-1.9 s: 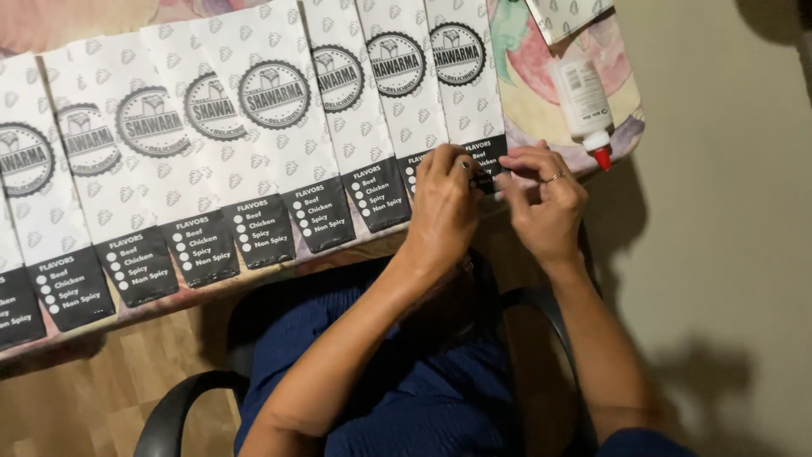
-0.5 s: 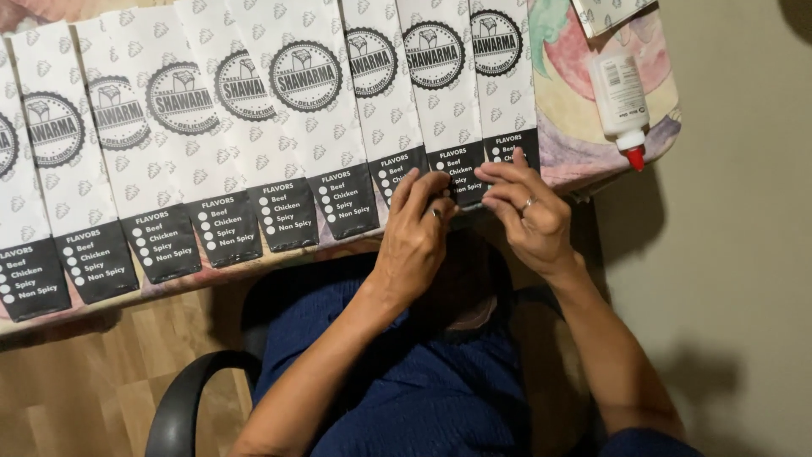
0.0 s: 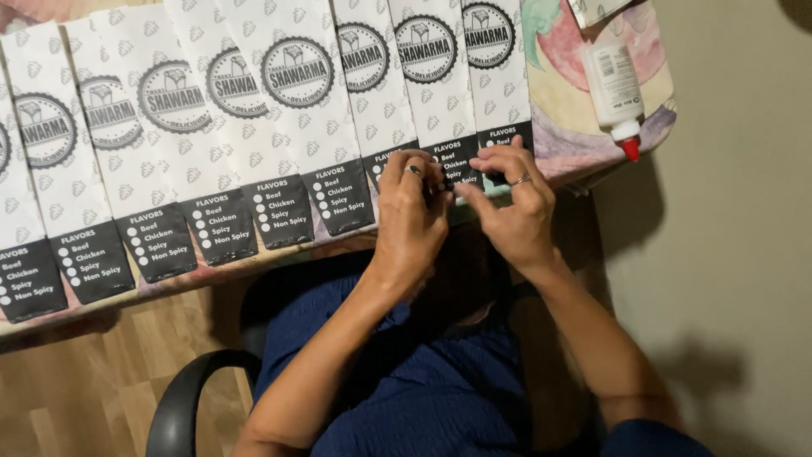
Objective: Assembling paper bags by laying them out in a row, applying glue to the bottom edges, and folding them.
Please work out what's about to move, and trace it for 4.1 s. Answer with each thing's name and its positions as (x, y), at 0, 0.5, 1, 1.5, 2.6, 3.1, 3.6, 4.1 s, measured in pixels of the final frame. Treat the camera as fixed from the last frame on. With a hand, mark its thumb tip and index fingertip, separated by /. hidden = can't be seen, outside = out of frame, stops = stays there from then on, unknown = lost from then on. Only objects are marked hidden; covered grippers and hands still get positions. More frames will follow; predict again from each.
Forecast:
left hand: (446, 197)/(436, 190) (452, 190)/(441, 187) (396, 216)/(394, 203) (394, 217)/(387, 214) (388, 208)/(380, 195) (395, 205)/(382, 191) (375, 224)/(376, 203) (338, 229)/(328, 214)
right hand: (459, 178)/(480, 170) (466, 175)/(475, 170) (445, 193)/(441, 185) (420, 208)/(419, 205) (411, 195)/(419, 178) (416, 189)/(415, 175) (413, 191)/(400, 178) (360, 226)/(354, 212)

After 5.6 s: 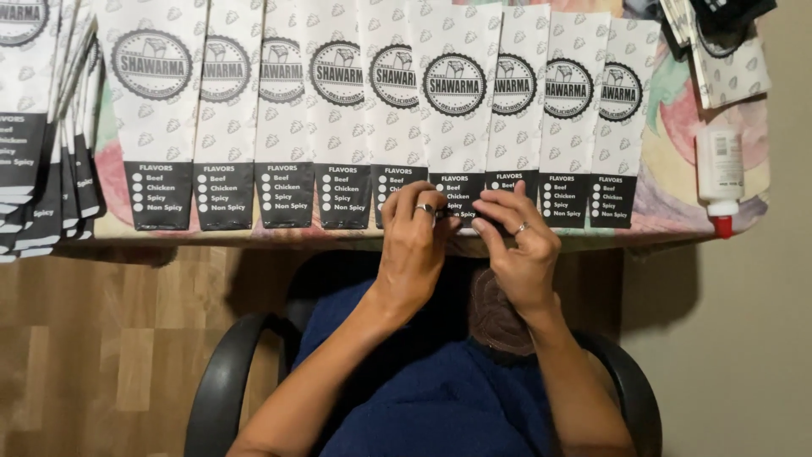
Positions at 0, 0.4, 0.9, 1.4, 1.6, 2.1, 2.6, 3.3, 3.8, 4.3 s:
shawarma paper bag: (397, 109) (397, 109) (393, 115) (393, 116) (394, 115) (390, 119) (387, 116) (381, 119) stops
left hand: (458, 217)/(444, 208) (411, 230)/(414, 221) (387, 229)/(383, 220) (392, 219)/(380, 225) (388, 219)/(374, 212) (396, 215)/(376, 197) (372, 215)/(378, 200) (329, 231)/(323, 222) (331, 219)/(320, 227) (327, 220)/(315, 209)
right hand: (473, 215)/(474, 200) (484, 214)/(476, 199) (409, 232)/(411, 224) (409, 219)/(418, 224) (406, 215)/(416, 209) (407, 219)/(409, 202) (411, 218)/(412, 198) (346, 236)/(349, 226) (346, 219)/(358, 224) (355, 220)/(352, 205)

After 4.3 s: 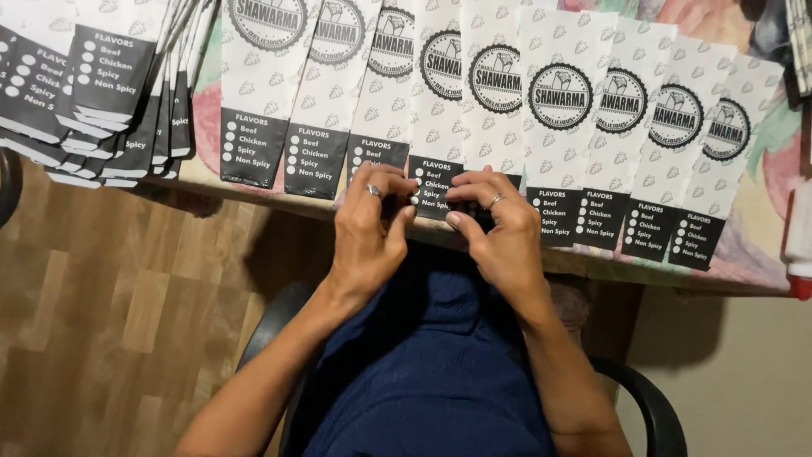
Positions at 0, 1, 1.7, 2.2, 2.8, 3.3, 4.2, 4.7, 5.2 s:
shawarma paper bag: (330, 69) (330, 69) (330, 69) (330, 69) (330, 69) (331, 68) (334, 75) (329, 77) (333, 85)
shawarma paper bag: (263, 56) (263, 56) (263, 56) (263, 56) (263, 56) (263, 56) (263, 56) (263, 56) (298, 63)
left hand: (414, 204)/(409, 192) (358, 208)/(357, 186) (358, 194)/(350, 197) (356, 192)/(353, 176) (354, 186)/(350, 167) (294, 203)/(290, 173) (293, 178)/(276, 184) (284, 174)/(276, 165) (290, 185)/(255, 162)
right hand: (444, 210)/(448, 195) (375, 211)/(380, 192) (383, 198)/(391, 205) (379, 197)/(385, 186) (385, 198)/(386, 184) (322, 206)/(321, 183) (322, 188)/(331, 189) (324, 191)/(323, 173) (323, 192)/(320, 174)

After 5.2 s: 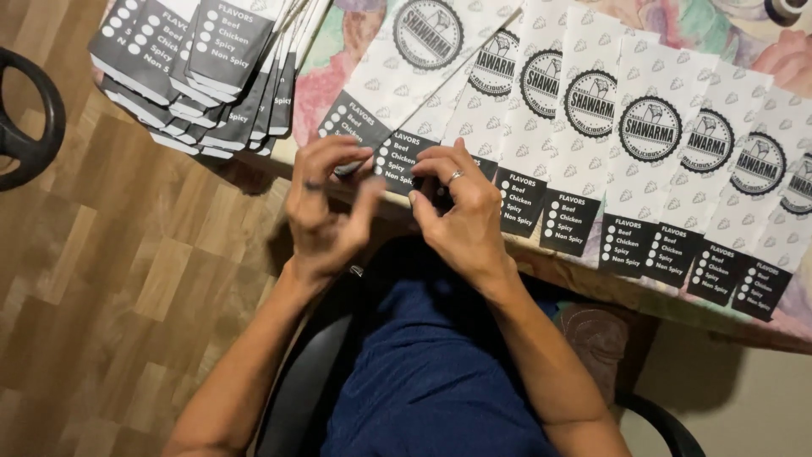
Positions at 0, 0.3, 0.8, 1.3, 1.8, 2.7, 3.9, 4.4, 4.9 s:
shawarma paper bag: (409, 63) (402, 64) (374, 56) (371, 56) (370, 59) (383, 55) (397, 54) stops
brown cloth: (593, 340) (593, 340) (593, 340) (593, 340) (593, 340) (593, 340) (597, 355) (592, 359) (582, 362)
left hand: (384, 181)/(360, 155) (327, 192)/(332, 141) (319, 182)/(329, 145) (319, 172)/(322, 169) (327, 156)/(310, 156) (322, 152)/(300, 121) (564, 353)/(581, 331) (561, 337)/(584, 335) (556, 358)/(545, 343)
right hand: (407, 192)/(411, 175) (417, 196)/(409, 174) (344, 186)/(352, 163) (349, 185)/(356, 182) (355, 170)/(366, 175) (363, 177)/(361, 142) (586, 369)/(606, 346) (604, 380)/(611, 362) (580, 370)/(589, 374)

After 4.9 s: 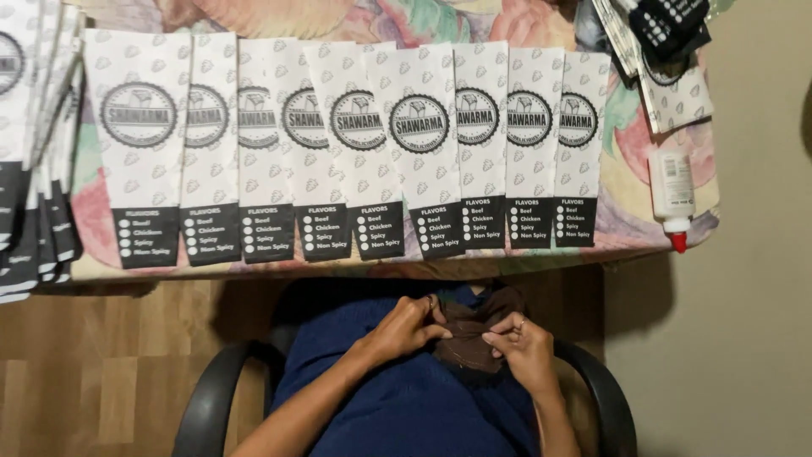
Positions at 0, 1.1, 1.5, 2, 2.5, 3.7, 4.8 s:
shawarma paper bag: (580, 146) (508, 132) hidden hidden hidden hidden hidden
shawarma paper bag: (532, 146) (464, 146) hidden hidden hidden hidden hidden
shawarma paper bag: (424, 151) (400, 146) hidden hidden hidden hidden hidden
shawarma paper bag: (363, 150) (344, 140) hidden hidden hidden hidden hidden
shawarma paper bag: (141, 147) (231, 132) hidden hidden hidden hidden hidden
bunch of shawarma paper bags: hidden (359, 145) (349, 148) (344, 153) (343, 150) (382, 118) (363, 102)
left hand: (452, 335)/(441, 325) (315, 149)/(253, 103) (311, 144)/(244, 128) (326, 190)/(259, 126) (319, 142)/(270, 135) (320, 99)/(315, 108) (356, 141)/(322, 134)
right hand: (485, 336)/(494, 337) (441, 188)/(496, 134) (392, 204)/(450, 135) (404, 182)/(443, 118) (384, 183)/(419, 133) (425, 135)/(454, 99) (386, 142)/(399, 76)

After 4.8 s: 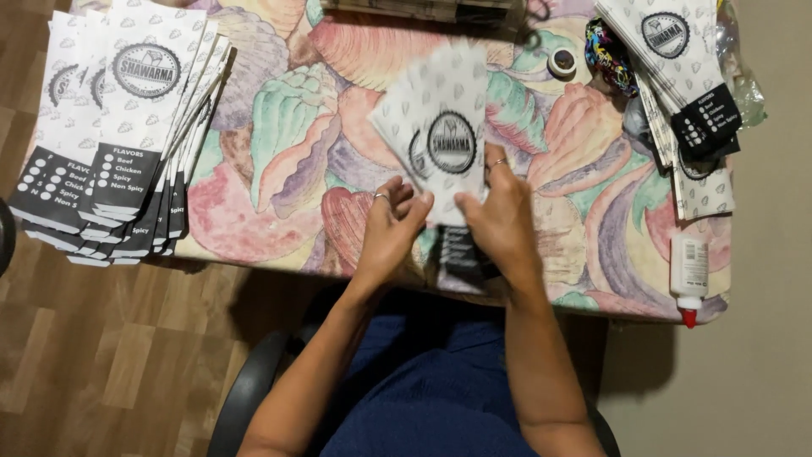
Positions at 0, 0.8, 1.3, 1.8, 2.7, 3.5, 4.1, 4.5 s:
bunch of shawarma paper bags: (444, 163) (437, 177) (463, 198) (478, 186) (471, 202) (469, 203) stops
left hand: (435, 195)/(399, 177) (416, 196)/(410, 178) (395, 187)/(360, 130) (408, 192)/(395, 134) (419, 208)/(398, 140) (415, 202)/(397, 139) (408, 196)/(397, 137) (411, 189)/(395, 142)
right hand: (458, 199)/(479, 149) (493, 244)/(554, 180) (525, 221)/(560, 187) (557, 211)/(612, 174) (574, 245)/(592, 226) (571, 232)/(582, 214) (592, 215)/(596, 208) (570, 227)/(584, 193)

